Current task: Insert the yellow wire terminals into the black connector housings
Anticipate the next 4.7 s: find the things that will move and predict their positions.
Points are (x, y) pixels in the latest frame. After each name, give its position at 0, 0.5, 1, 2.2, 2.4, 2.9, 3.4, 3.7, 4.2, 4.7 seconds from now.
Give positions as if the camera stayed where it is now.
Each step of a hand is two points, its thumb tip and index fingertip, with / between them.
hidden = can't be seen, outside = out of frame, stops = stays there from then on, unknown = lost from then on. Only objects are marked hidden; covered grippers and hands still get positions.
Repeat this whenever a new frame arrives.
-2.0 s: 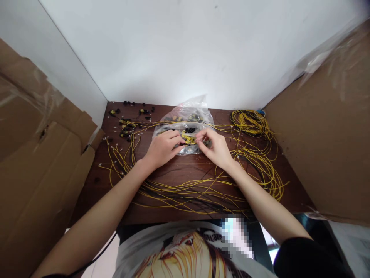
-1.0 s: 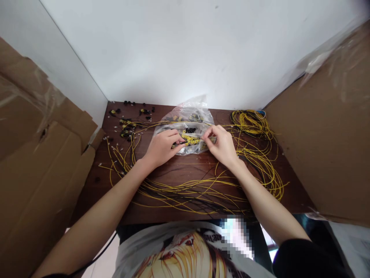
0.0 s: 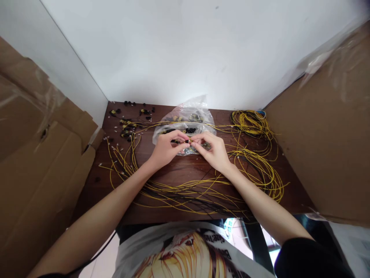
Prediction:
yellow wire: (193, 142) (192, 143) (192, 142) (193, 147) (194, 150) (195, 155) stops

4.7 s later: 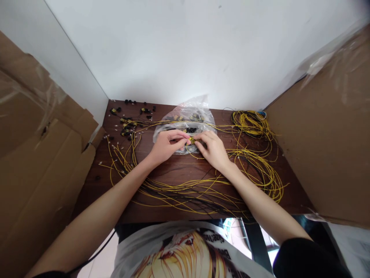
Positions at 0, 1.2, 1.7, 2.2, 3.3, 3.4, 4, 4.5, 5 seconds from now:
yellow wire: (195, 157) (195, 157) (195, 156) (196, 154) (196, 151) (195, 151) (194, 144) (195, 139) (192, 142)
left hand: (188, 141)/(190, 140) (189, 143)/(189, 139) (190, 143)/(188, 141) (190, 144)/(188, 141) (189, 144)/(188, 142) (189, 144)/(188, 142) (189, 143)/(196, 136) (187, 142)/(190, 137) (181, 135)/(182, 131)

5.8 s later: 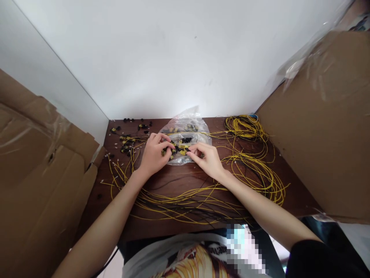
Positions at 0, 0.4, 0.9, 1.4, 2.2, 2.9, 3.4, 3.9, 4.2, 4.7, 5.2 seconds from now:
left hand: (170, 147)/(175, 148) (172, 151)/(178, 151) (175, 151)/(174, 152) (175, 152)/(177, 144) (176, 152)/(181, 151) (175, 151)/(178, 148) (176, 152)/(177, 151) (175, 152)/(178, 152) (177, 148)/(178, 146) (182, 154)/(184, 151) (182, 153)/(185, 152)
right hand: (188, 153)/(188, 153) (187, 155)/(187, 155) (187, 156)/(187, 156) (186, 157)/(186, 157) (185, 158)/(185, 157) (186, 158)/(186, 158) (186, 158)/(186, 158) (185, 159)/(184, 159) stops

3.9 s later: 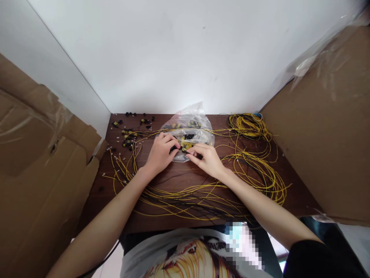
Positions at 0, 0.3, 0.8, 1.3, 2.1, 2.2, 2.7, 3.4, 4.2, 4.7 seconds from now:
black connector housing: (178, 147) (180, 143) (185, 149) stops
left hand: (178, 148)/(180, 148) (180, 144)/(181, 142) (185, 150)/(186, 147) stops

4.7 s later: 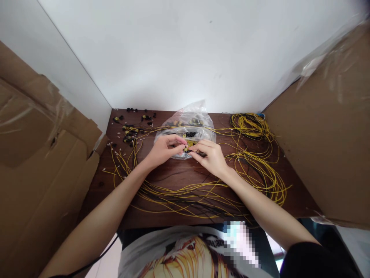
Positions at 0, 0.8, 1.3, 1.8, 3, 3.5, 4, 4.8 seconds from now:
left hand: (187, 148)/(187, 145) (187, 149)/(188, 147) (187, 149)/(187, 149) (187, 147)/(191, 143) (189, 154)/(194, 146) (190, 155)/(192, 147) (190, 154)/(189, 151) (190, 153)/(195, 147)

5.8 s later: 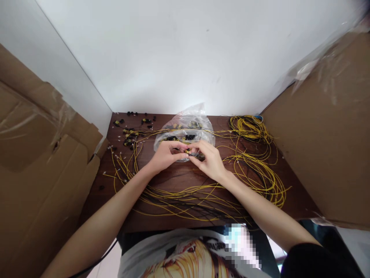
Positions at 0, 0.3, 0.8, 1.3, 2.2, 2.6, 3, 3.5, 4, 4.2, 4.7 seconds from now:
yellow wire: (193, 153) (192, 153) (193, 153) (193, 151) (184, 140) (194, 120) (231, 104) (221, 126) (210, 129) (207, 131) (207, 130)
black connector housing: (187, 151) (186, 152) (185, 149) (186, 148) (165, 132) (142, 122) (123, 125) (129, 130) (130, 132) hidden hidden
left hand: (190, 156)/(190, 149) (189, 158)/(190, 151) (190, 155)/(190, 142) (189, 154)/(194, 148) (167, 135)/(171, 132) (140, 124)/(141, 120) (122, 124)/(123, 120) (127, 129)/(128, 126) (127, 130)/(129, 129) (128, 127)/(132, 124) (145, 145)/(142, 148)
right hand: (190, 156)/(187, 150) (190, 156)/(186, 152) (191, 156)/(188, 148) (189, 155)/(190, 146) (196, 147)/(194, 151) (241, 118)/(238, 125) (340, 84)/(334, 84) (274, 124)/(276, 128) (252, 127)/(253, 120) (216, 135)/(213, 135) (170, 166)/(169, 167)

